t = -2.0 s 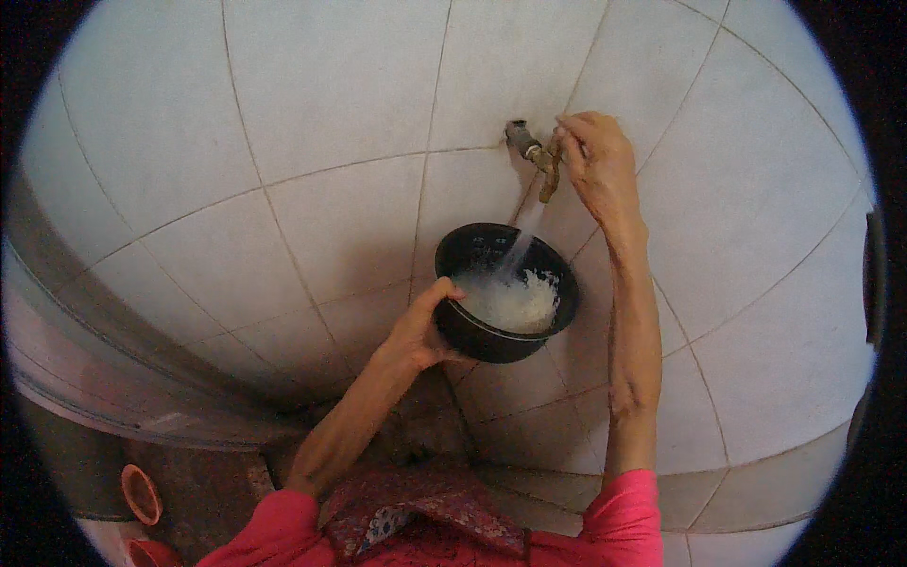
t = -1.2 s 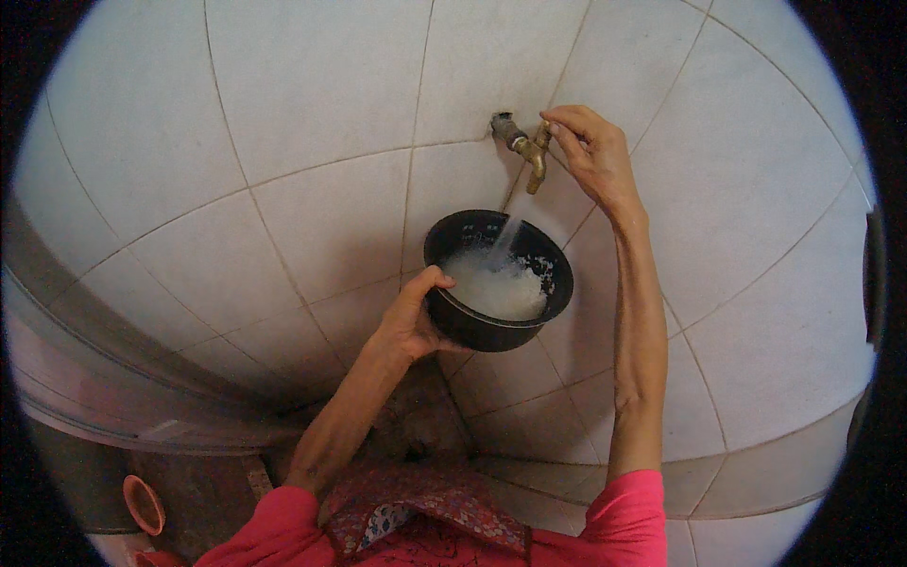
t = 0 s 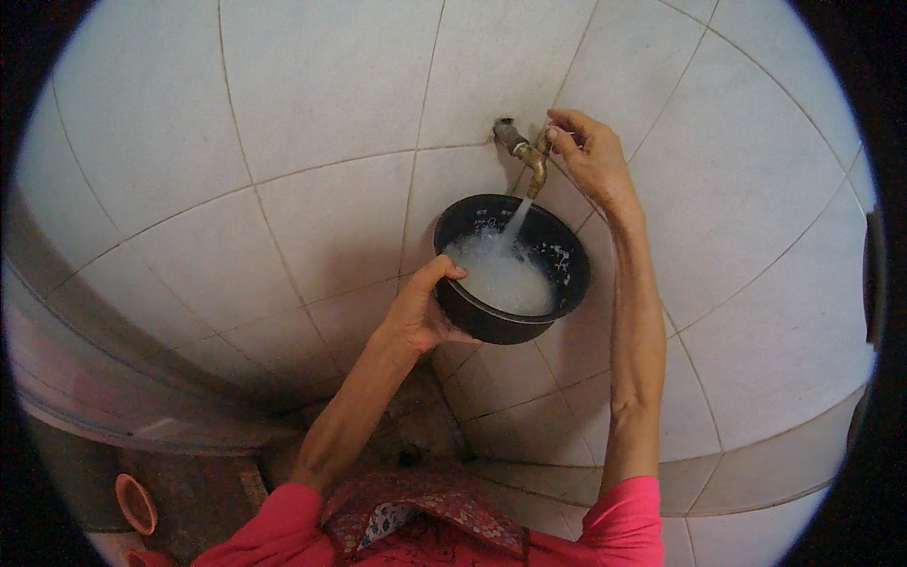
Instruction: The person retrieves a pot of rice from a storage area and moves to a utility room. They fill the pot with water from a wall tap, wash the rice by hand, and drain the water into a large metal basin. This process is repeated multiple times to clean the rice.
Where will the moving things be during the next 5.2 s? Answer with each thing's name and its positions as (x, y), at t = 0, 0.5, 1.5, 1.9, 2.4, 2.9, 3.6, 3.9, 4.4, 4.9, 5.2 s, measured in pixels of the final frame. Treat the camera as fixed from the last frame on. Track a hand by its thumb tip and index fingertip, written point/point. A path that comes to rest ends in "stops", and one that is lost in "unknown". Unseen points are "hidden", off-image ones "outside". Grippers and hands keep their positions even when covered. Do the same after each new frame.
black rice cooker pot with rice: (510, 269) (484, 291) (454, 377) (422, 406) (342, 507) (245, 547) outside hidden hidden hidden hidden
brass tap handle: (544, 140) (529, 155) (590, 137) (590, 137) hidden hidden hidden hidden hidden hidden hidden
left hand: (460, 269)/(472, 264) (430, 289)/(446, 285) (426, 414)/(402, 382) (434, 452)/(394, 446) (371, 545)/(334, 542) outside outside unknown
right hand: (551, 130)/(550, 117) (523, 143)/(534, 137) (435, 389)/(429, 380) (435, 408)/(423, 403) (381, 507)/(365, 513) (271, 553)/(270, 549) outside outside unknown

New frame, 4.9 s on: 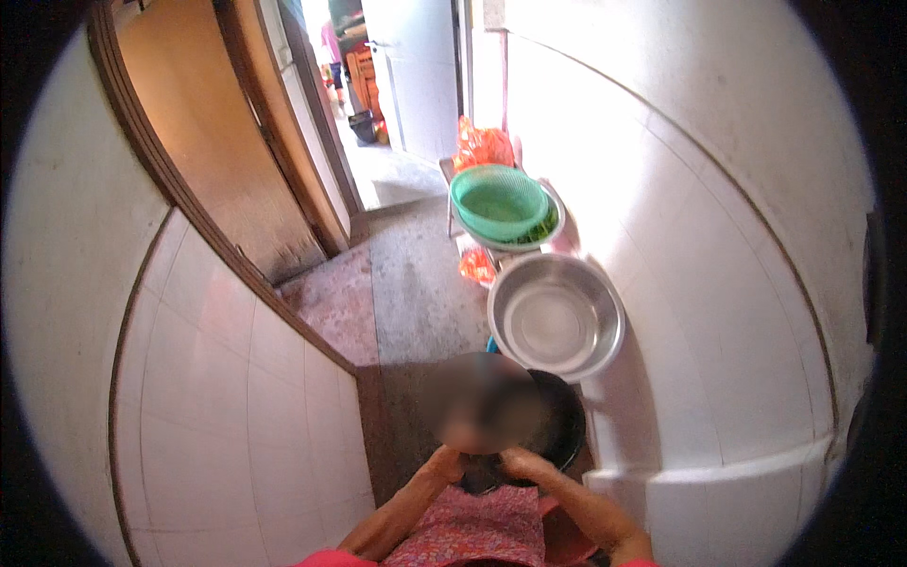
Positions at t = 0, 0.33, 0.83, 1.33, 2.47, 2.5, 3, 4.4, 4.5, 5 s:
black rice cooker pot with rice: (522, 428) (526, 348) (540, 307) (547, 292) (542, 293) (542, 291) (542, 285) (531, 286) stops
left hand: (480, 444)/(481, 406) (488, 362)/(481, 336) (502, 304)/(499, 291) (514, 276)/(520, 267) (513, 268)/(529, 265) (514, 266)/(530, 266) (515, 262)/(528, 261) (504, 263)/(518, 264) stops
right hand: (494, 466)/(493, 460) (495, 360)/(498, 349) (494, 335)/(493, 332) (522, 310)/(529, 304) (499, 299)/(502, 303) (499, 294)/(502, 299) (510, 326)/(516, 329) (498, 310)/(500, 314) (493, 293)/(496, 296) (502, 308)/(506, 306)

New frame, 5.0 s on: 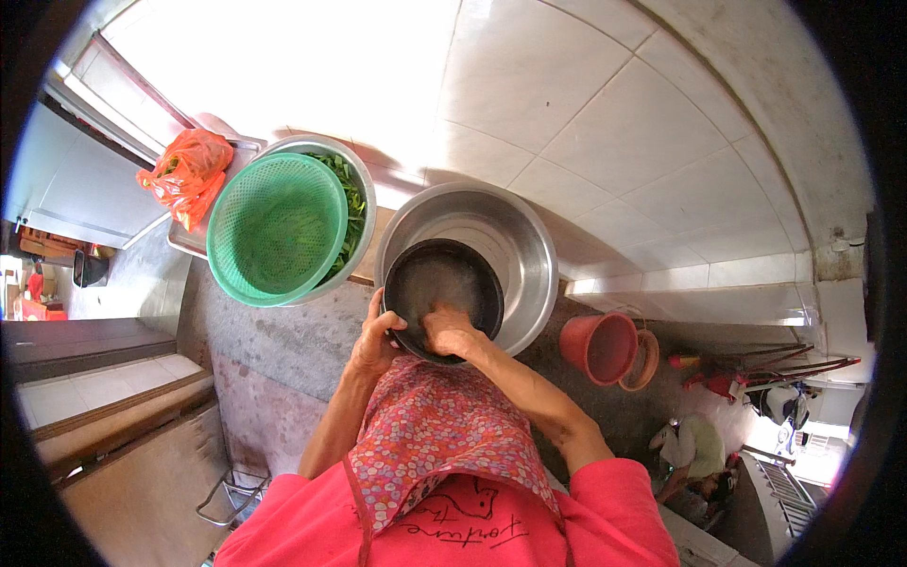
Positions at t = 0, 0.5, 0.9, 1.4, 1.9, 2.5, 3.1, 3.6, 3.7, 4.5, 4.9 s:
black rice cooker pot with rice: (442, 301) (436, 297) (447, 301) (453, 304) (455, 305) (459, 313) (440, 294) (424, 292) (424, 292) (410, 292) (410, 289)
left hand: (398, 322)/(395, 285) (385, 313)/(382, 274) (401, 321)/(402, 285) (410, 328)/(399, 292) (411, 324)/(397, 283) (409, 334)/(406, 288) (383, 321)/(398, 308) (377, 310)/(381, 299) (375, 307)/(375, 291) (390, 309)/(351, 262) (397, 307)/(354, 257)
right hand: (433, 336)/(425, 321) (445, 351)/(451, 349) (451, 287)/(453, 280) (405, 312)/(413, 314) (428, 333)/(414, 346) (417, 320)/(417, 317) (406, 273)/(397, 253) (477, 258)/(468, 263) (475, 260)/(464, 264) (459, 261)/(443, 261) (459, 263)/(443, 263)

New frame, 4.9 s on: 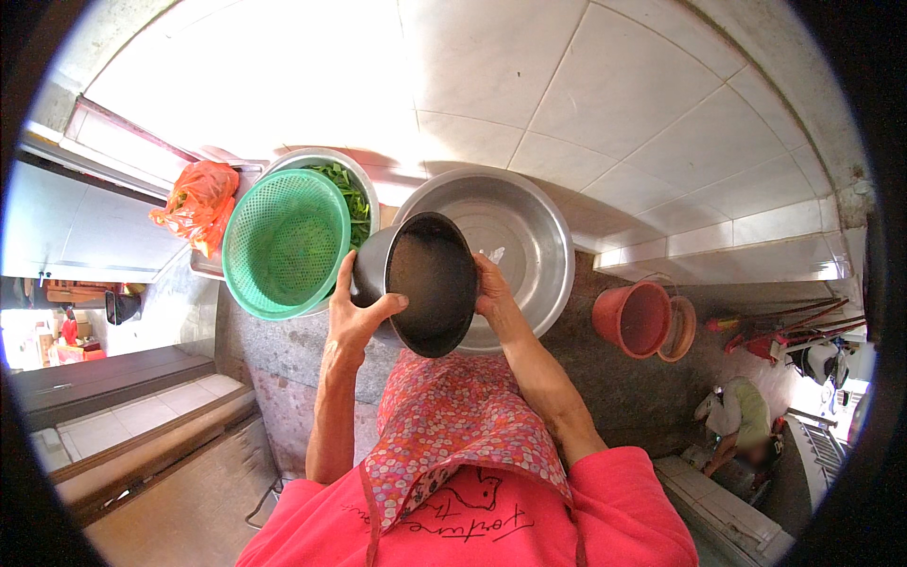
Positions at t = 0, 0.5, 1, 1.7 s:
black rice cooker pot with rice: (418, 282) (414, 278) (409, 274) (402, 267)
left hand: (399, 300)/(358, 258) (402, 296)/(353, 250) (403, 291)/(348, 242) (403, 283)/(342, 226)

